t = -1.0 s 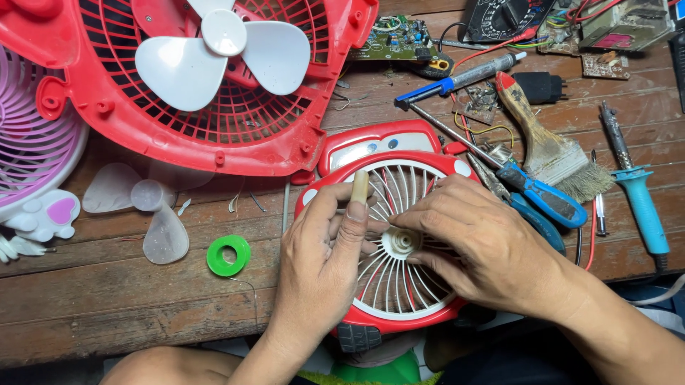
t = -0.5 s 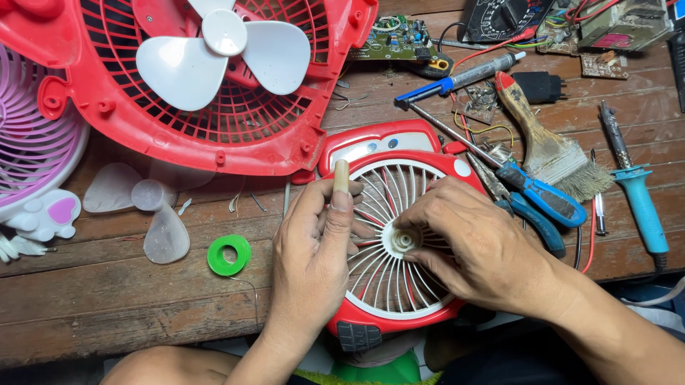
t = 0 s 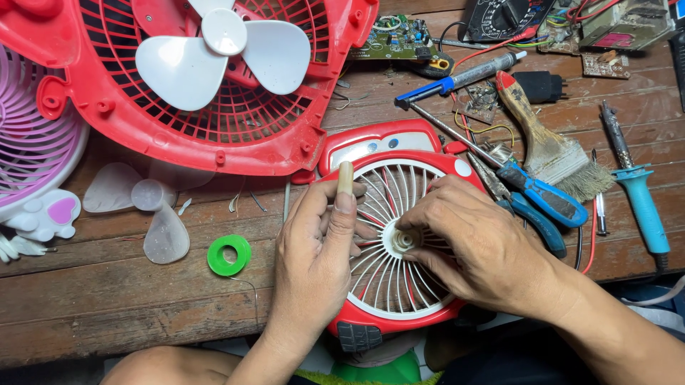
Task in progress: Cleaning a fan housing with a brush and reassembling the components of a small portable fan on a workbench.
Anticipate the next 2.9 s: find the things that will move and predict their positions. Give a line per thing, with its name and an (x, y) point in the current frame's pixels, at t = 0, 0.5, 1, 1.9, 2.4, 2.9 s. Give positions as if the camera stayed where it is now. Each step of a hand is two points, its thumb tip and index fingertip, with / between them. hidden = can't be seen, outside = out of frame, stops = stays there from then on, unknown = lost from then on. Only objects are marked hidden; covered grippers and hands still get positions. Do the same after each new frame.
small round white plastic cap: (404, 240) (423, 218) (409, 227) (379, 208) (381, 208) (389, 215)
small white plastic ring: hidden (402, 240) (402, 239) (401, 238) (429, 212) (420, 217)
left hand: (347, 196)/(364, 186) (382, 217)/(379, 208) (399, 224)/(402, 208) (362, 202)/(366, 197) (364, 204)/(367, 198) (376, 212)/(379, 202)
right hand: (405, 250)/(404, 227) (426, 234)/(424, 204) (418, 241)/(426, 197) (403, 247)/(405, 230) (433, 222)/(432, 201) (427, 224)/(425, 204)

